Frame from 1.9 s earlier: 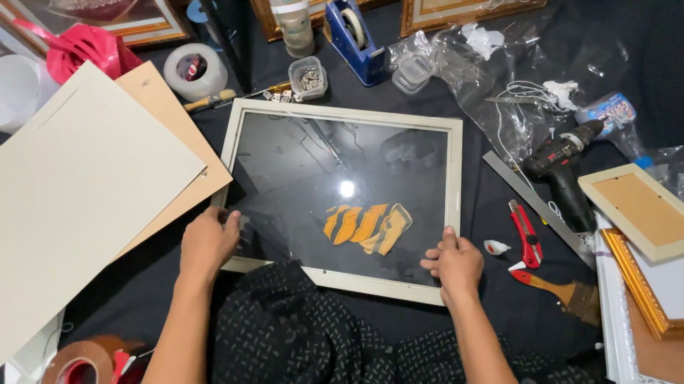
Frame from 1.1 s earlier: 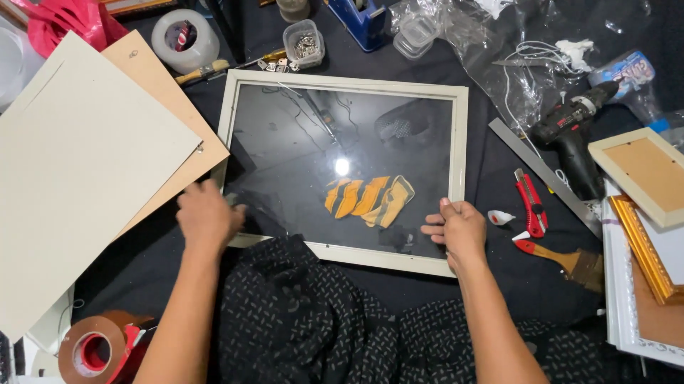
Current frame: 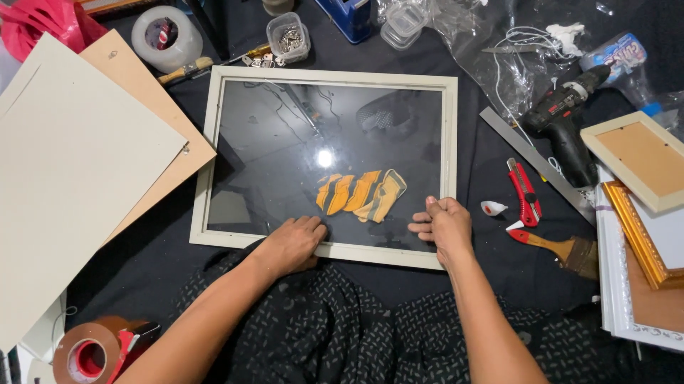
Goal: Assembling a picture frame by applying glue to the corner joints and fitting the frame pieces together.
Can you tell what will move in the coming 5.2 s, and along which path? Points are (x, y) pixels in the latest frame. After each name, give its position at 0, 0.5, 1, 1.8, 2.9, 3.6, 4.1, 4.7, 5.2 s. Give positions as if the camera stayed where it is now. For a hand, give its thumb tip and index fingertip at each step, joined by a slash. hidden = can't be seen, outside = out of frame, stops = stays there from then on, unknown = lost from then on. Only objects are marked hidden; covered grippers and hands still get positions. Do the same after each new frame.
clear glass pane: (331, 164) (331, 164) (335, 163) (338, 165) (360, 162) (409, 166) (308, 119) (62, 236) (99, 227)
left hand: (310, 255)/(315, 235) (312, 257)/(318, 234) (321, 244)/(331, 231) (318, 251)/(325, 239) (276, 178)/(245, 177) (271, 168)/(260, 178) (51, 200)/(70, 199) outside outside
right hand: (432, 198)/(426, 209) (431, 197)/(425, 208) (434, 197)/(427, 208) (435, 199)/(428, 209) (466, 193)/(462, 205) (518, 211)/(514, 216) (442, 152)/(434, 162) (134, 166)/(146, 131) (143, 167)/(157, 134)

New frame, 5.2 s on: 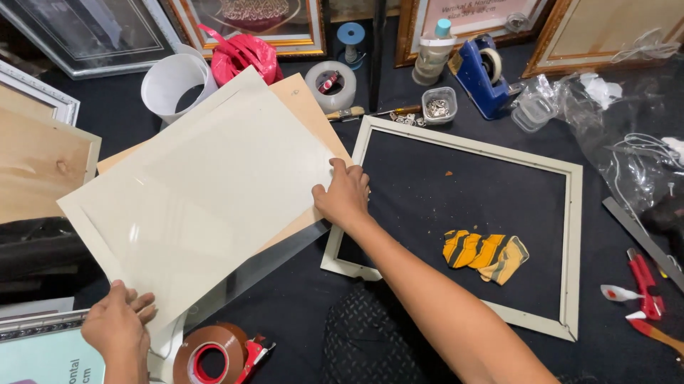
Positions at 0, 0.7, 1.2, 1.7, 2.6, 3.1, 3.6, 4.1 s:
cream rectangular picture frame: (460, 222) (447, 217) (435, 208) (442, 214) (436, 211) (439, 211) stops
clear glass pane: (219, 226) (282, 210) stops
left hand: (111, 287)/(122, 294) (415, 295)/(399, 244) (568, 346)/(570, 315) (595, 352)/(590, 330) (606, 346)/(599, 323) (607, 343)/(602, 323) (604, 343)/(599, 320) (604, 341)/(628, 295)
right hand: (319, 189)/(334, 163) (612, 307)/(602, 299) (605, 323)/(600, 321) (612, 327)/(608, 327) (615, 332)/(612, 324) (620, 335)/(609, 320) (620, 333)/(613, 325) (616, 348)/(611, 327)

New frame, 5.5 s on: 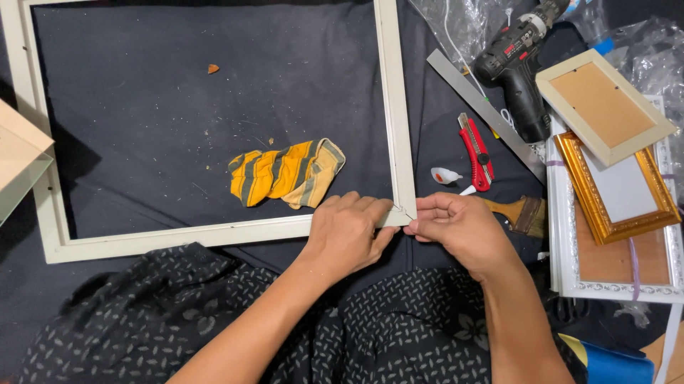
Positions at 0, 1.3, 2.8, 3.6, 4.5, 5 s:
cream rectangular picture frame: (219, 117) (222, 133) (262, 189) stops
left hand: (392, 228)/(388, 203) (373, 266)/(380, 261) (395, 343)/(406, 336) (399, 348)/(410, 338) (400, 347)/(411, 331) (401, 345)/(412, 328)
right hand: (412, 225)/(412, 210) (405, 277)/(403, 265) (413, 263)/(411, 242) (423, 259)/(420, 244) stops

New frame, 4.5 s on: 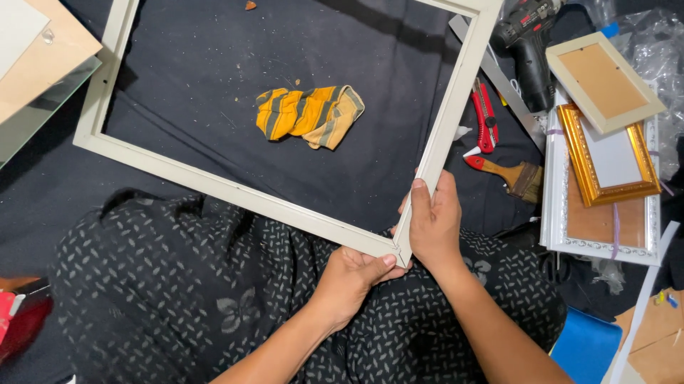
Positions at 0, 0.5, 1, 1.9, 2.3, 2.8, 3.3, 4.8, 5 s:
cream rectangular picture frame: (283, 101) (284, 100) (286, 94) (260, 98) (278, 90) (276, 91) (270, 90) (269, 89) (285, 73)
left hand: (391, 262)/(401, 252) (392, 260)/(403, 250) (391, 253)/(404, 245) (392, 239)/(397, 242) (389, 268)/(380, 249) (364, 229)/(430, 207) (368, 228)/(425, 206) (378, 230)/(403, 215) (385, 234)/(418, 212)
right hand: (418, 183)/(417, 174) (420, 183)/(419, 176) (424, 183)/(418, 175) (395, 257)/(394, 260) (408, 253)/(408, 255) (406, 249)/(411, 251) (411, 242)/(402, 249) (410, 249)/(402, 247) (437, 250)/(442, 218)

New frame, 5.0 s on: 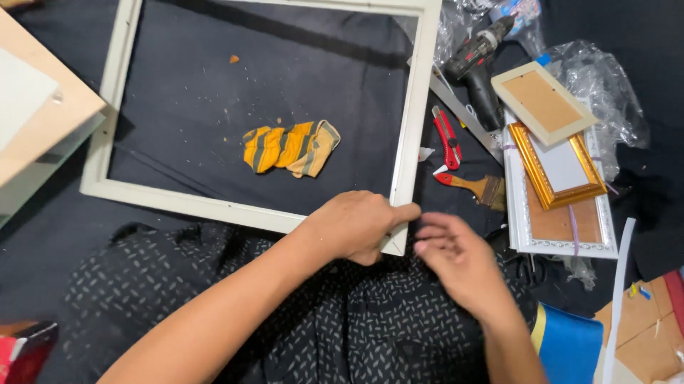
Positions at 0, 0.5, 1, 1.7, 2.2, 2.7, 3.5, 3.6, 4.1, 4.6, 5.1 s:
cream rectangular picture frame: (264, 112) outside outside outside outside outside outside outside outside outside outside
small white glue bottle: (424, 154) (424, 154) (424, 154) (424, 154) (424, 154) (424, 154) (424, 154) (417, 130) hidden hidden hidden
right hand: (420, 253)/(421, 224) (405, 234)/(431, 150) (394, 52)/(410, 8) outside outside outside (377, 136)/(400, 118) (371, 124)/(388, 116) (503, 60)/(504, 53) outside outside

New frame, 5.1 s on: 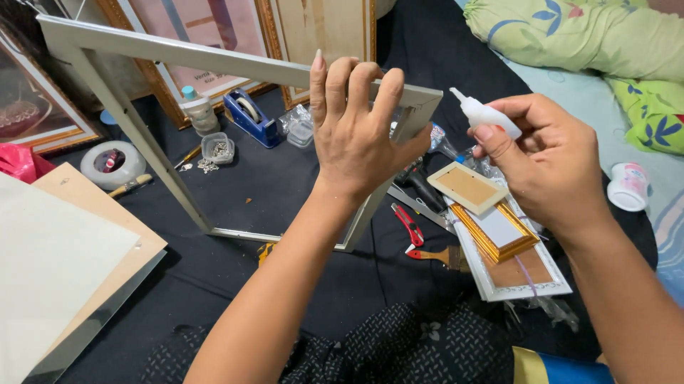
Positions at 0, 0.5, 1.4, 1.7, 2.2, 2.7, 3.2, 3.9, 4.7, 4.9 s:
cream rectangular picture frame: (256, 147) (255, 151) (268, 147) (268, 149) (269, 148) (270, 150) (270, 150) (270, 149) (276, 146) (276, 146)
small white glue bottle: (486, 116) (489, 116) (483, 108) (484, 107) (481, 106) (479, 105) (481, 105) (484, 101) (472, 111) (471, 111)
left hand: (422, 110)/(399, 73) (419, 113)/(400, 75) (427, 108)/(409, 65) (426, 108)/(410, 65) (426, 109)/(409, 64) (426, 110)/(408, 65) (424, 107)/(407, 65) (424, 105)/(408, 63) (431, 101)/(410, 54) (430, 102)/(411, 52)
right hand: (483, 136)/(485, 116) (487, 126)/(490, 103) (475, 117)/(484, 101) (476, 114)/(485, 98) (474, 114)/(483, 99) (471, 113)/(479, 97) (473, 114)/(481, 99) (477, 108)/(484, 93) (464, 119)/(471, 105) (462, 119)/(470, 104)

